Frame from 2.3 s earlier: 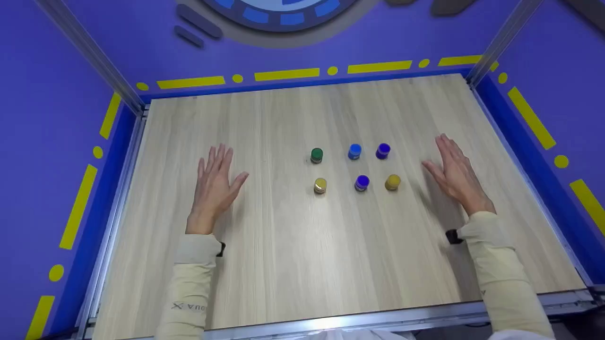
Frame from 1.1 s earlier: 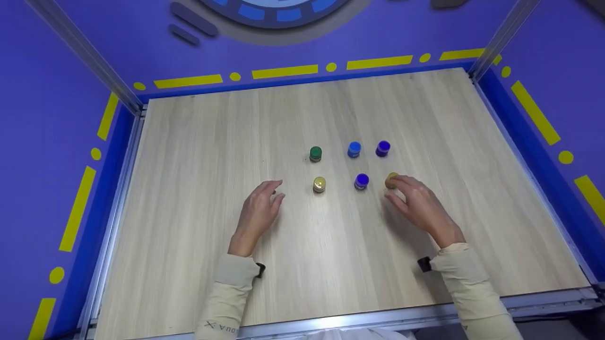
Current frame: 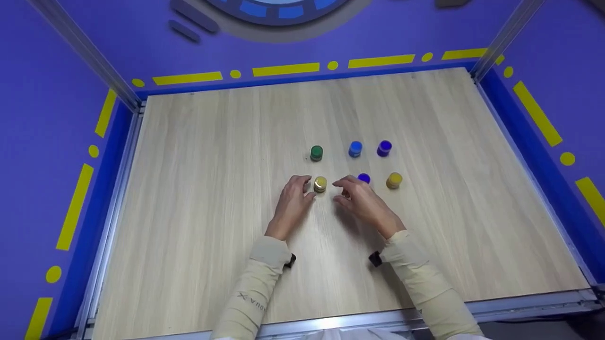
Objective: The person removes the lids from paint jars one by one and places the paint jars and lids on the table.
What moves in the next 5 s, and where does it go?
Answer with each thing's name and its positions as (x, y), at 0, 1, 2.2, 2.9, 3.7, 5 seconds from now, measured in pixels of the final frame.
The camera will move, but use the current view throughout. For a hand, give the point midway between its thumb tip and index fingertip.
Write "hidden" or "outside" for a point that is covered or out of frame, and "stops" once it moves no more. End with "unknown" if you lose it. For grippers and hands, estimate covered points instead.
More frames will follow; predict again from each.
yellow paint jar: (320, 188) (319, 186) (311, 201) hidden hidden (310, 220)
yellow paint jar lid: (320, 182) (320, 182) (312, 197) (309, 213) (307, 221) (311, 216)
left hand: (316, 189) (320, 188) (313, 203) (311, 218) (317, 226) (313, 224)
right hand: (337, 195) (321, 185) (314, 201) (311, 216) (309, 224) (312, 219)

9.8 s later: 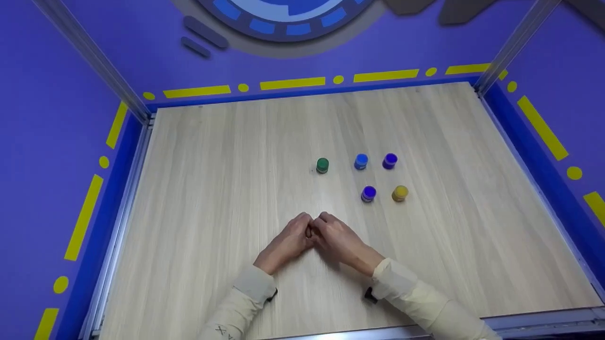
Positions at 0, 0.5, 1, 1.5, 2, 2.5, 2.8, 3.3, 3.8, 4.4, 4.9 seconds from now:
right hand: (316, 235) (316, 238) (315, 240) (327, 221) (319, 234) (315, 233) (314, 240) (325, 224) (318, 232) stops

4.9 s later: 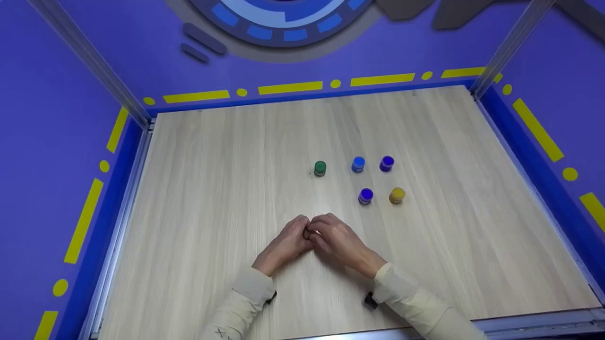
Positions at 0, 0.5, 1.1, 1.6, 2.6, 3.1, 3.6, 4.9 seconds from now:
yellow paint jar: hidden hidden hidden hidden (315, 237) (312, 236) (299, 233) (263, 208)
left hand: (317, 241) (315, 238) (313, 240) (316, 240) (321, 241) (316, 240) (305, 236) (270, 211)
right hand: (313, 236) (314, 236) (314, 237) (315, 235) (326, 231) (327, 231) (324, 238) (326, 242)

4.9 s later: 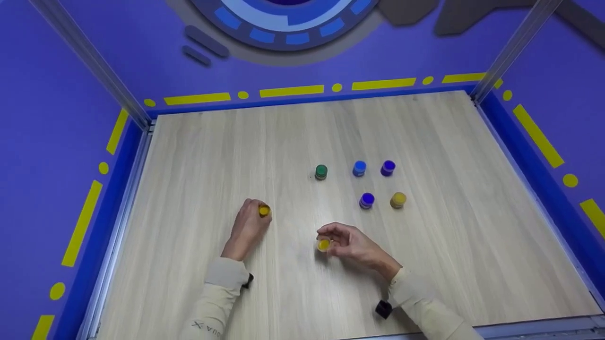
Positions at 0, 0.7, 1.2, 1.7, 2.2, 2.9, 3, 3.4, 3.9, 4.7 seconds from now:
yellow paint jar: (264, 212) (248, 197) (239, 189) (234, 185) stops
yellow paint jar lid: (323, 245) (323, 244) (320, 243) (319, 242) (303, 222) (278, 180) (275, 176) (270, 173) (258, 175) (249, 183)
left hand: (270, 215) (256, 201) (246, 194) (243, 190) stops
right hand: (327, 247) (326, 246) (324, 245) (321, 245) (301, 226) (277, 186) (274, 183) (269, 178) (261, 178) (253, 187)

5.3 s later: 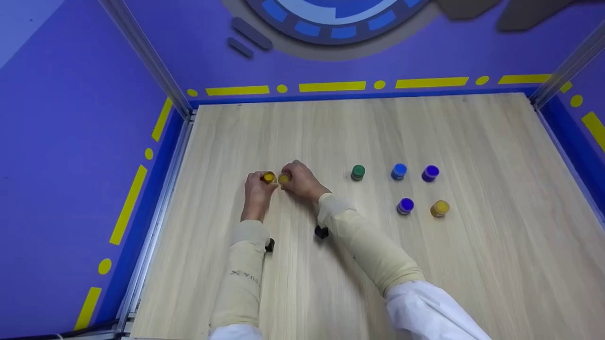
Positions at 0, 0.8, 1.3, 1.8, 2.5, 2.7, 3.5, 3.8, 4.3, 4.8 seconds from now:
green paint jar: (357, 173) (357, 173) (357, 173) (356, 174) (355, 175) (355, 177) (355, 199) (353, 207) (350, 216) (344, 231)
left hand: (277, 185) (277, 184) (277, 184) (277, 184) (276, 184) (276, 184) (273, 186) (267, 190) (284, 210) (317, 238)
right hand: (286, 183) (294, 179) (323, 164) (356, 160) (353, 174) (356, 176) (359, 201) (358, 212) (356, 221) (350, 237)

